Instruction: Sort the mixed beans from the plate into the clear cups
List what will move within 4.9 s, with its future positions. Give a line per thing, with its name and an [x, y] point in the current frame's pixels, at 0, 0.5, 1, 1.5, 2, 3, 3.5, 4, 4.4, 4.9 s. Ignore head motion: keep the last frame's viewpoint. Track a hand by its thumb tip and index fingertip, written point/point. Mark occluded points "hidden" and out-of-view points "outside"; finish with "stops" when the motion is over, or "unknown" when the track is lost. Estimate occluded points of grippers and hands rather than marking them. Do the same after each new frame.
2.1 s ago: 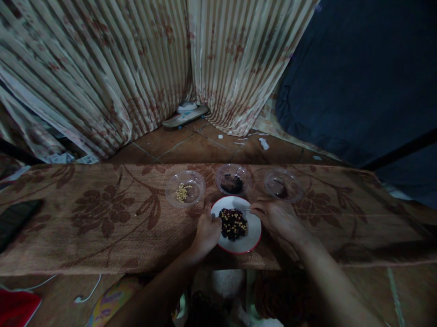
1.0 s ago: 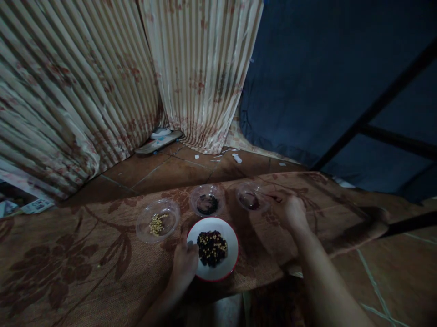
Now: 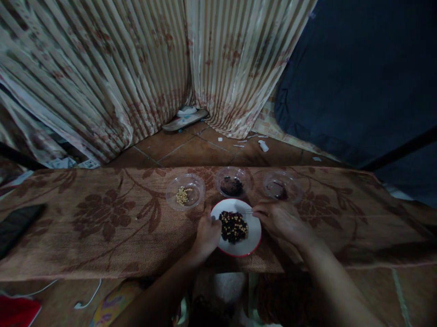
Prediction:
thin metal tweezers: [249, 213] [249, 212] [249, 212] [262, 204] [304, 188] [252, 212] stops
right hand: [254, 212]/[252, 214] [253, 213]/[251, 214] [252, 212]/[252, 215] [265, 205]/[262, 208] [308, 188]/[307, 189] [257, 212]/[254, 215] stops

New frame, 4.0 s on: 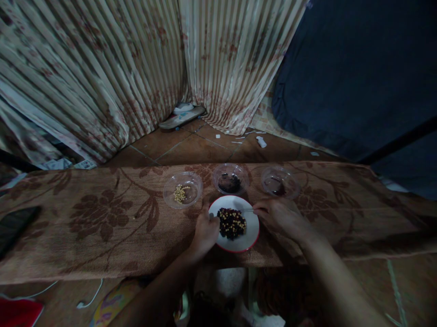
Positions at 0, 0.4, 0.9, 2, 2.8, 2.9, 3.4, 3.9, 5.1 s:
thin metal tweezers: [249, 210] [248, 210] [248, 210] [248, 210] [256, 205] [265, 199] [303, 180] [250, 208] [246, 211]
right hand: [255, 210]/[253, 213] [254, 211]/[252, 213] [254, 211]/[251, 213] [254, 211]/[251, 215] [261, 206]/[256, 208] [271, 200]/[265, 201] [302, 181]/[300, 179] [255, 209]/[250, 211] [250, 211]/[248, 214]

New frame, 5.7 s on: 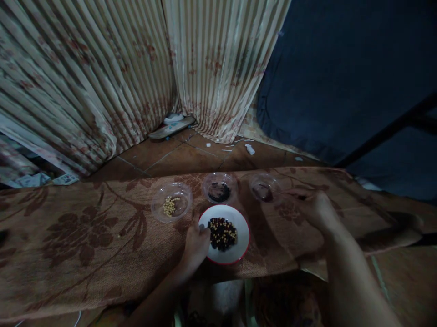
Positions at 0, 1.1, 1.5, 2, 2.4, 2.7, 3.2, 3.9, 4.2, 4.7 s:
thin metal tweezers: [285, 193] [234, 218] [235, 218] [234, 219] [234, 219] [234, 219] [239, 213] [283, 191] [241, 215] [234, 219]
right hand: [283, 196]/[282, 195] [237, 220]/[236, 221] [237, 220]/[236, 222] [237, 219]/[236, 221] [237, 219]/[236, 222] [237, 221]/[237, 223] [244, 214]/[240, 217] [281, 192]/[280, 192] [245, 216]/[241, 217] [236, 220]/[236, 225]

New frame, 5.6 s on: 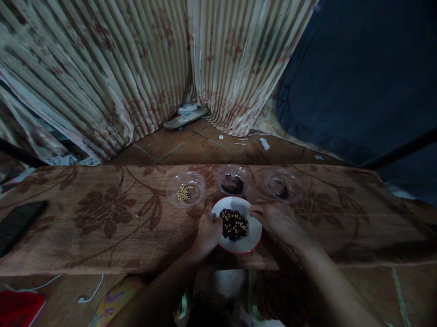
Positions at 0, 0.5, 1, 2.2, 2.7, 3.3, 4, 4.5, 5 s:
thin metal tweezers: [248, 211] [247, 211] [247, 211] [270, 200] [250, 211] [249, 210] [250, 212] [251, 211] [298, 191]
right hand: [250, 213]/[251, 219] [250, 213]/[249, 217] [250, 213]/[251, 219] [275, 200]/[270, 199] [255, 212]/[253, 215] [254, 212]/[252, 216] [255, 212]/[253, 217] [256, 212]/[254, 216] [296, 193]/[292, 192]

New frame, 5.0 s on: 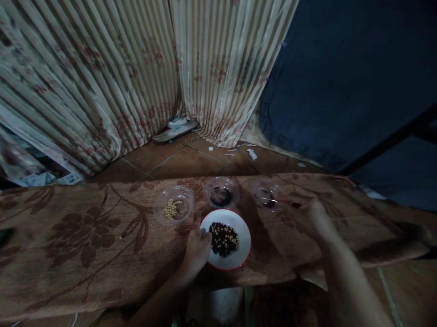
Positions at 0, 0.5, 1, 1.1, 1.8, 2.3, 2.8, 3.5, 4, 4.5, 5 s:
thin metal tweezers: [281, 202] [283, 197] [240, 222] [239, 222] [237, 224] [237, 224] [237, 224] [237, 223] [279, 201] [275, 197] [239, 226]
right hand: [279, 203]/[277, 202] [281, 200]/[279, 198] [244, 224]/[241, 225] [243, 224]/[241, 227] [240, 225]/[240, 231] [240, 225]/[242, 232] [242, 226]/[241, 231] [242, 225]/[242, 231] [276, 203]/[272, 202] [275, 201]/[270, 195] [243, 227]/[241, 231]

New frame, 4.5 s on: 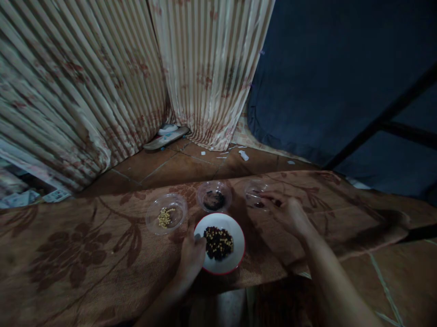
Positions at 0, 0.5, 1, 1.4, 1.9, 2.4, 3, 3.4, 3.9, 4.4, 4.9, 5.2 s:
thin metal tweezers: [264, 197] [232, 230] [230, 229] [229, 228] [191, 207] [224, 216] [231, 230] stops
right hand: [263, 201]/[260, 196] [236, 230]/[234, 234] [233, 231]/[234, 238] [233, 230]/[233, 236] [198, 210]/[196, 211] [224, 219]/[219, 216] [234, 232]/[234, 237] [233, 232]/[233, 235] [234, 231]/[234, 236] stops

